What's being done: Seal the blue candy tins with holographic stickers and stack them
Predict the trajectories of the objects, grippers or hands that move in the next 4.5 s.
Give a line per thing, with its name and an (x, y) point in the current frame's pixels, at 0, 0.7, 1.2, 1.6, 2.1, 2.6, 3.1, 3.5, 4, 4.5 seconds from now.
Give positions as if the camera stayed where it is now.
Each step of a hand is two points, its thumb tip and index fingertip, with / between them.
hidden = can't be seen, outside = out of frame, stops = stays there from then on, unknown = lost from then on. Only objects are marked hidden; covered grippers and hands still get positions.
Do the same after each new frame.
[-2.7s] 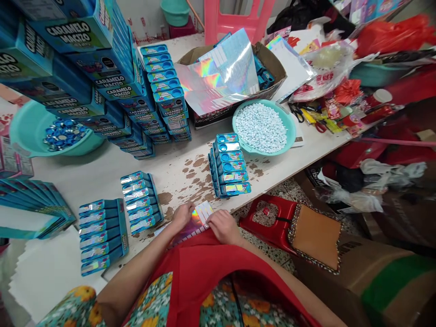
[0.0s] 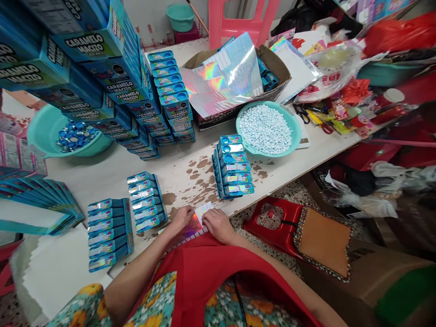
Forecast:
left hand: (193, 212)/(193, 216) (224, 156)/(225, 154) (221, 163)/(219, 162) (193, 222)/(190, 219) (190, 217)/(189, 222) (201, 204)/(203, 195) (220, 145)/(221, 141) (219, 154)/(217, 151) (185, 223)/(185, 220) (185, 217)/(185, 221)
right hand: (204, 219)/(204, 220) (240, 157)/(240, 158) (241, 152)/(245, 152) (218, 208)/(212, 203) (199, 225)/(193, 219) (211, 210)/(213, 213) (238, 144)/(238, 145) (240, 144)/(242, 141) (202, 214)/(197, 211) (195, 226)/(191, 223)

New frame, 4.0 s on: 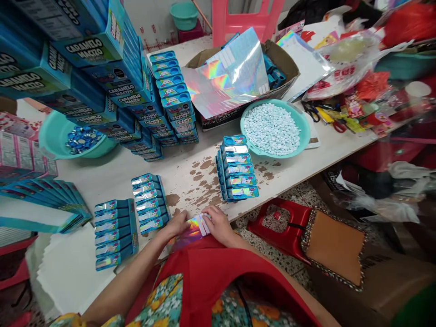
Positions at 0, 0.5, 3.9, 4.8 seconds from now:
holographic sticker sheet: (192, 230) (192, 229) (178, 234) (197, 233)
tray of blue candy tins: (239, 167) (239, 167) (101, 218) (102, 217)
tray of blue candy tins: (150, 203) (150, 203) (132, 210) (137, 207)
left hand: (189, 225)/(189, 222) (188, 220)/(188, 224) (81, 214)/(73, 208) (192, 225)/(194, 226)
right hand: (205, 218)/(200, 214) (198, 229)/(194, 226) unknown

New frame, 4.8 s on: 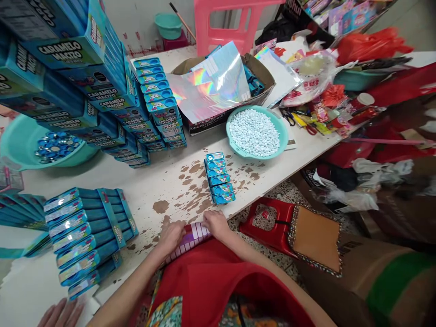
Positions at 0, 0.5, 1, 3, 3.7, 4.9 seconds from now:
holographic sticker sheet: (189, 239) (193, 234) (195, 236) (204, 226) (190, 234) (201, 229)
right hand: (203, 224)/(203, 223) (223, 160)/(222, 162) unknown

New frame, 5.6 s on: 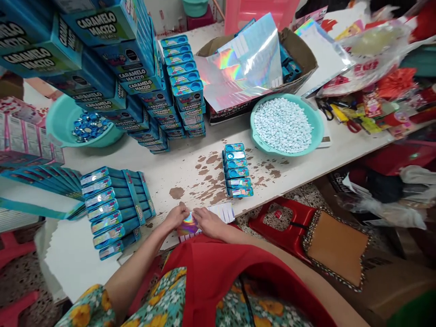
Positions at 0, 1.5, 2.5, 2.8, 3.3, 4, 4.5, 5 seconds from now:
left hand: (188, 214)/(188, 217) (219, 185)/(216, 186) (184, 209)/(184, 212) (212, 199)/(213, 199) (185, 211)/(183, 210) (181, 216)/(179, 216) (179, 213)/(179, 215) (218, 180)/(216, 188)
right hand: (199, 224)/(192, 217) (248, 169)/(248, 167) (197, 216)/(197, 217) (217, 196)/(218, 199) (212, 215)/(212, 217) (184, 225)/(183, 210) (187, 226)/(187, 224) (229, 178)/(230, 181)

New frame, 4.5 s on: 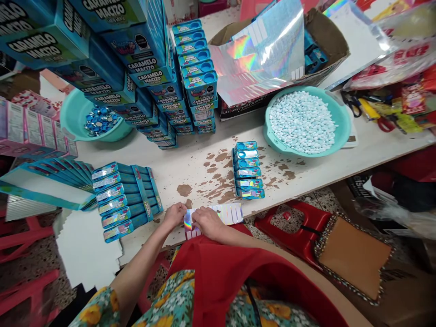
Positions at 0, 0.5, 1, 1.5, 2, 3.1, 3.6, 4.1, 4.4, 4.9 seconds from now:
left hand: (186, 210)/(187, 212) (230, 180)/(227, 188) (241, 160)/(239, 159) (203, 196)/(199, 198) (187, 216)/(188, 209) (185, 213)/(186, 208) (211, 201)/(212, 200) (242, 153)/(242, 149) (241, 152)/(239, 147) (240, 151)/(238, 147)
right hand: (195, 224)/(195, 222) (241, 178)/(242, 181) (255, 160)/(255, 160) (246, 175)/(245, 169) (192, 226)/(186, 210) (190, 229)/(187, 221) (216, 200)/(216, 201) (255, 152)/(254, 153) stops

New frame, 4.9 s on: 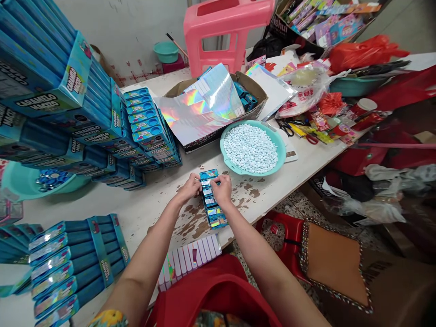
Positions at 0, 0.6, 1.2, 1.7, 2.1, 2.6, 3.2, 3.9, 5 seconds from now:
holographic sticker sheet: (189, 259) (189, 259) (198, 255) (233, 258) (262, 265) (348, 241) (329, 275) (274, 267) (272, 270)
left hand: (201, 183)/(200, 180) (193, 207)/(190, 207) (193, 250)/(187, 255) (230, 288)/(236, 286) (266, 298)/(271, 277) (318, 246)/(306, 226) outside outside/(347, 325) (318, 322)/(299, 299)
right hand: (213, 181)/(214, 182) (228, 182)/(228, 179) (226, 254)/(226, 246) (281, 265)/(270, 258) (313, 286)/(303, 285) outside/(428, 289) outside/(408, 326) outside outside

